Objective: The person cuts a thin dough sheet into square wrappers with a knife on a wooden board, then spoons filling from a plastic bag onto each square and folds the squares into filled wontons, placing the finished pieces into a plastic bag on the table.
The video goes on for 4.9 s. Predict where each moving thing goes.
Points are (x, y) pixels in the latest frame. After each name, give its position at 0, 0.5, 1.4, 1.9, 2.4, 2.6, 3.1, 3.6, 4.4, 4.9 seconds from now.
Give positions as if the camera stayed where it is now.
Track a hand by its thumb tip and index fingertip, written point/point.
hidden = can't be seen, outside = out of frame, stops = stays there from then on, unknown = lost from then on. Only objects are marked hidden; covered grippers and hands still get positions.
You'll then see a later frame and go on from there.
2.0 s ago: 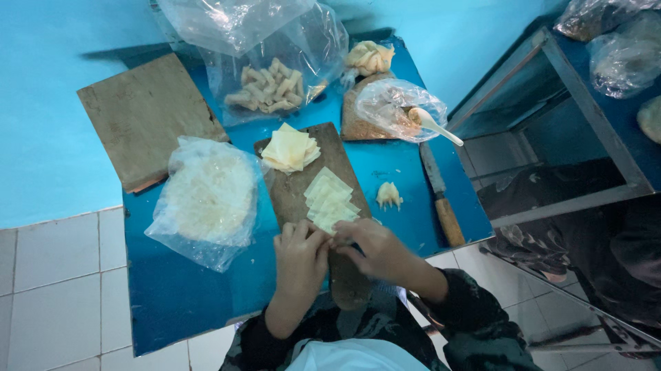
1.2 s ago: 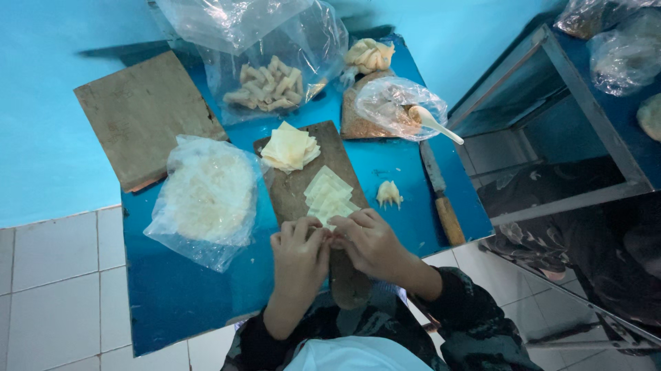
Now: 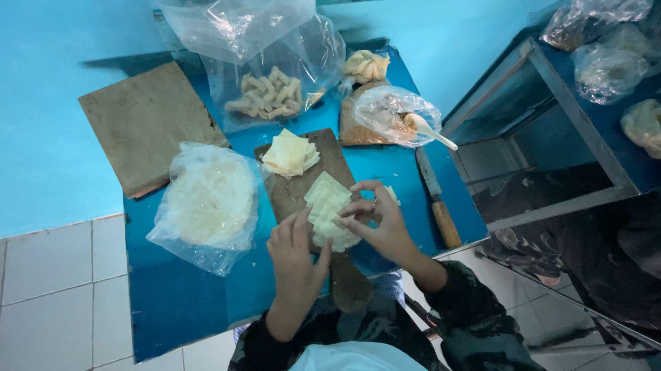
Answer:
large clear plastic bag of rolled wontons: (264, 68) (264, 68) (264, 68) (264, 68) (272, 49) (258, 18) (278, 90) (273, 88) (277, 96) (277, 96)
white plastic spoon: (428, 130) (428, 130) (424, 127) (427, 134) (430, 122) (419, 119) (408, 115) (421, 117) (424, 116) (410, 154)
wonton wrapper: (342, 220) (327, 174) (284, 65) hidden hidden hidden hidden hidden hidden hidden
left hand: (330, 242)/(308, 207) (324, 240)/(298, 215) (328, 239)/(310, 220) (269, 73)/(237, 10) (228, 4)/outside (272, 62)/(264, 61) (266, 149)/(271, 142) (266, 162)/(254, 134) (314, 234)/(308, 216) (314, 241)/(297, 224)
right hand: (345, 224)/(351, 198) (340, 172)/(333, 129) (421, 133)/(434, 101) (422, 140)/(440, 118) (430, 119)/(445, 107) (422, 118)/(433, 107) (406, 111)/(417, 100) (435, 102)/(455, 92) (444, 104)/(463, 94) (438, 146)/(455, 132)

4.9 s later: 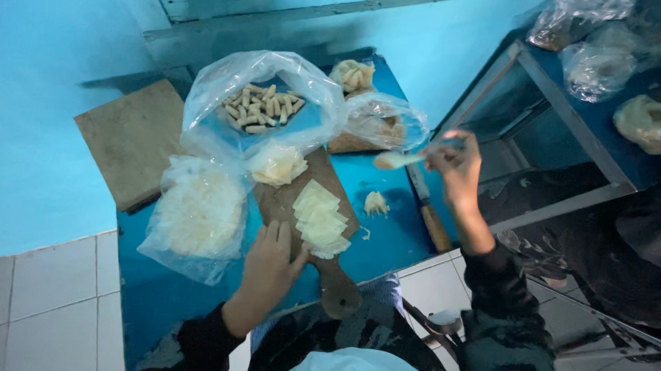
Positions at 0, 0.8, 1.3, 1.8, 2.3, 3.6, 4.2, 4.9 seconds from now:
white plastic spoon: (401, 159) (343, 235) (338, 237) (338, 238) (338, 240) (352, 229) (416, 124) (411, 130)
left hand: (309, 249)/(291, 232) (317, 249)/(307, 251) (311, 248)/(304, 239) (310, 250)/(304, 238) (311, 249)/(305, 238) (311, 250)/(305, 239) (313, 248)/(307, 238) (313, 250)/(303, 233)
right hand: (430, 150)/(446, 135) (373, 232)/(386, 215) (371, 238)/(383, 223) (377, 239)/(388, 226) (375, 240)/(386, 228) (384, 225)/(398, 210) (441, 120)/(450, 100) (349, 249)/(365, 229)

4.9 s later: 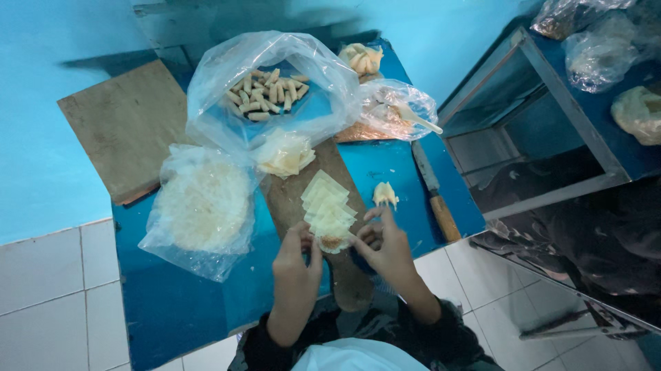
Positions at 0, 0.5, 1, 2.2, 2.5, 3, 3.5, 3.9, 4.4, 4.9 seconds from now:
left hand: (316, 240)/(307, 224) (324, 250)/(314, 232) (331, 251)/(326, 235) (332, 258)/(333, 227) (334, 251)/(330, 221) (331, 247)/(333, 243) (328, 242)/(326, 235) (332, 247)/(331, 242) (327, 239)/(327, 235) (325, 236)/(322, 233)
right hand: (351, 239)/(368, 219) (350, 244)/(367, 229) (340, 255)/(349, 239) (346, 258)/(347, 237) (343, 251)/(346, 236) (342, 243)/(347, 216) (341, 249)/(344, 233) (340, 243)/(341, 222) (339, 237)/(342, 224) (337, 238)/(337, 226)

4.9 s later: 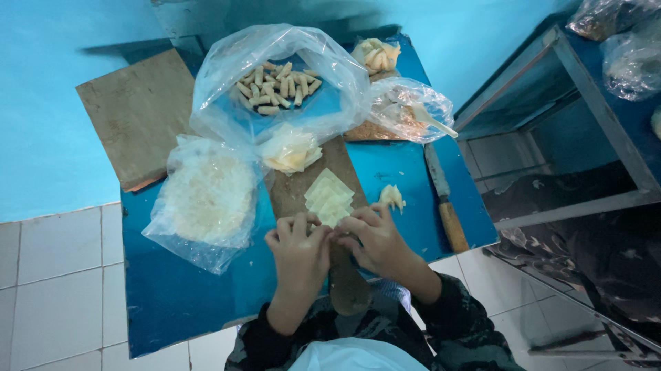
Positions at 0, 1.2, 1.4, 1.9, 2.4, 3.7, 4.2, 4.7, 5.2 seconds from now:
white plastic spoon: (433, 121) (433, 121) (433, 121) (433, 121) (433, 121) (425, 113) (434, 123) (361, 212) (353, 214)
wonton wrapper: (334, 231) (330, 217) (330, 211) (343, 207) hidden hidden hidden hidden hidden
left hand: (329, 235)/(327, 232) (324, 231)/(322, 213) (325, 232)/(317, 205) (334, 239)/(329, 216) (333, 236)/(318, 212) (327, 231)/(306, 212) (317, 223)/(312, 223) (321, 231)/(313, 214) (320, 230)/(315, 215)
right hand: (341, 238)/(341, 227) (343, 232)/(337, 219) (341, 219)/(336, 206) (349, 209)/(346, 168) (361, 85)/(372, 46) (451, 104)/(473, 93) (470, 119)/(494, 108) (398, 204)/(412, 182) (387, 213)/(403, 197)

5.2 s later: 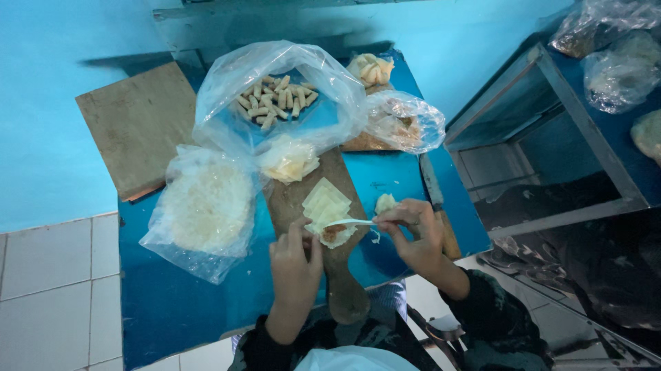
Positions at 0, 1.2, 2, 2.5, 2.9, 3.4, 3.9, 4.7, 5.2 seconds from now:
white plastic spoon: (349, 223) (352, 224) (428, 125) (417, 127) stops
left hand: (317, 239)/(311, 224) (316, 239)/(310, 223) (320, 242)/(311, 223) (323, 243)/(323, 229) (328, 242)/(326, 221) (333, 240)/(328, 220) (334, 239)/(329, 221) (332, 252)/(334, 238) (325, 254)/(331, 235)
right hand: (383, 221)/(398, 205) (387, 223)/(400, 213) (451, 127)/(463, 112) (358, 241)/(363, 213) (354, 231)/(369, 199) (349, 232)/(366, 201) (344, 236)/(361, 208) (348, 245)/(346, 229) (346, 243)/(342, 227)

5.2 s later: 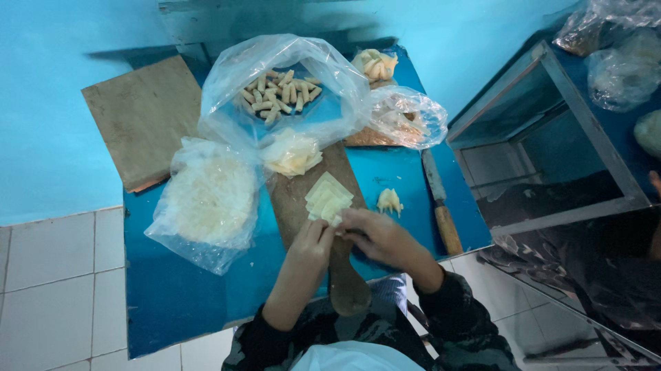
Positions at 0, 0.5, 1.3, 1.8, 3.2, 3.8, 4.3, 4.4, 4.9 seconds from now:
wonton wrapper: (336, 224) (335, 223) (333, 223) (333, 222) (334, 219) (333, 215) (331, 210) (330, 207) (331, 203)
left hand: (327, 248)/(333, 230) (328, 232)/(332, 224) (328, 234)/(328, 228) (326, 226)/(329, 223) (327, 228)/(328, 223) (327, 225)/(327, 219) (328, 221)/(328, 216) (327, 222)/(327, 214) (327, 217)/(328, 210)
right hand: (348, 238)/(343, 222) (343, 226)/(343, 210) (344, 230)/(340, 220) (344, 228)/(335, 197) (343, 226)/(336, 210) (341, 225)/(335, 209) (341, 221)/(336, 207) (342, 221)/(336, 206) (343, 215)/(339, 204)

